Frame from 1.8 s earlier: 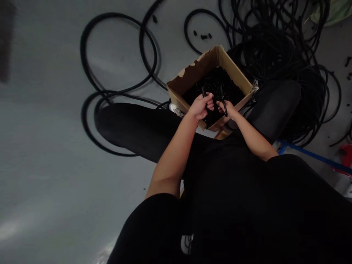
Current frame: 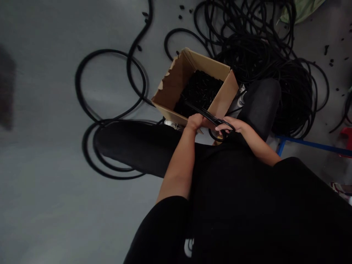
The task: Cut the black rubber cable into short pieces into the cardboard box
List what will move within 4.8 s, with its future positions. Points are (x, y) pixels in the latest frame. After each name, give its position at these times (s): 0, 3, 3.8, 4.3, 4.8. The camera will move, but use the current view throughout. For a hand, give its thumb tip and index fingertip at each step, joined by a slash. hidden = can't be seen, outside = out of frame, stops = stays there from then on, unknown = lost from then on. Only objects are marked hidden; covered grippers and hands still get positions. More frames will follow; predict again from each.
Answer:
black-handled scissors: (213, 120) (338, 101) (218, 102) (219, 112) (217, 115)
black rubber cable: (212, 130) (234, 120) (211, 127) (210, 122) (189, 106)
open cardboard box: (196, 89) (202, 98) stops
right hand: (211, 131)/(220, 131) outside (203, 102)/(213, 109) (204, 107)/(214, 113) unknown

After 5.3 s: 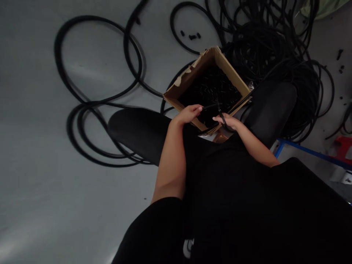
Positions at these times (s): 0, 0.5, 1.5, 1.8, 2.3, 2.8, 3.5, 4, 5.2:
right hand: (206, 119)/(218, 121) (206, 121)/(221, 121) (207, 115)/(218, 119) (208, 113)/(218, 118) (210, 115)/(219, 115) (215, 121)/(220, 120) (211, 114)/(212, 112) (212, 115)/(214, 115) unknown

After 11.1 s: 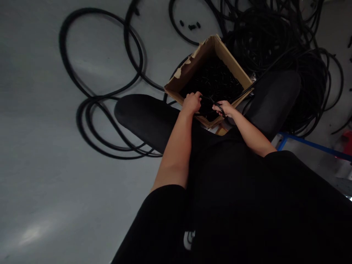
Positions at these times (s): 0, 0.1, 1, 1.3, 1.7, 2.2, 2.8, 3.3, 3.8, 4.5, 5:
left hand: (199, 99)/(202, 96) (200, 100)/(202, 96) (199, 100)/(203, 97) (201, 99)/(204, 95) (206, 100)/(208, 102) (209, 102)/(212, 103) (206, 102)/(208, 103) (208, 105)/(208, 106) (208, 99)/(209, 97) (207, 101)/(208, 102) (207, 101)/(209, 102)

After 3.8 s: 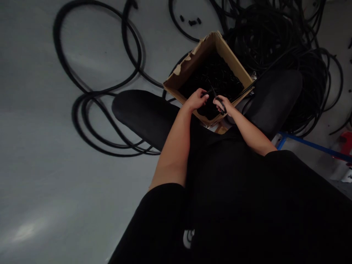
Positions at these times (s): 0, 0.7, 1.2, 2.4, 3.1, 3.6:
black-handled scissors: (217, 99) (217, 102) (217, 102) (216, 107) stops
black rubber cable: (208, 92) (210, 97) (209, 96) (210, 101) stops
left hand: (208, 97)/(208, 95) (207, 99)/(208, 100) (206, 99)/(209, 100) (210, 104)/(208, 107) (208, 102)/(206, 105) (207, 101)/(209, 102)
right hand: (207, 102)/(213, 102) (206, 104)/(213, 102) (207, 101)/(214, 104) (212, 110)/(212, 108) (210, 109)/(213, 110) (209, 109)/(213, 107)

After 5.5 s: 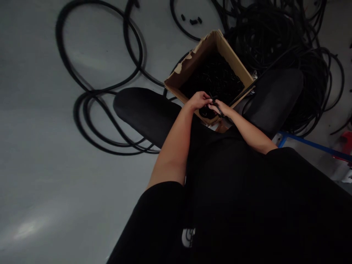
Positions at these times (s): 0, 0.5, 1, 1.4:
black-handled scissors: (217, 106) (218, 102) (220, 94) (222, 90)
right hand: (207, 107)/(210, 105) (205, 103)/(212, 101) (202, 92)/(209, 92) (205, 88)/(211, 90)

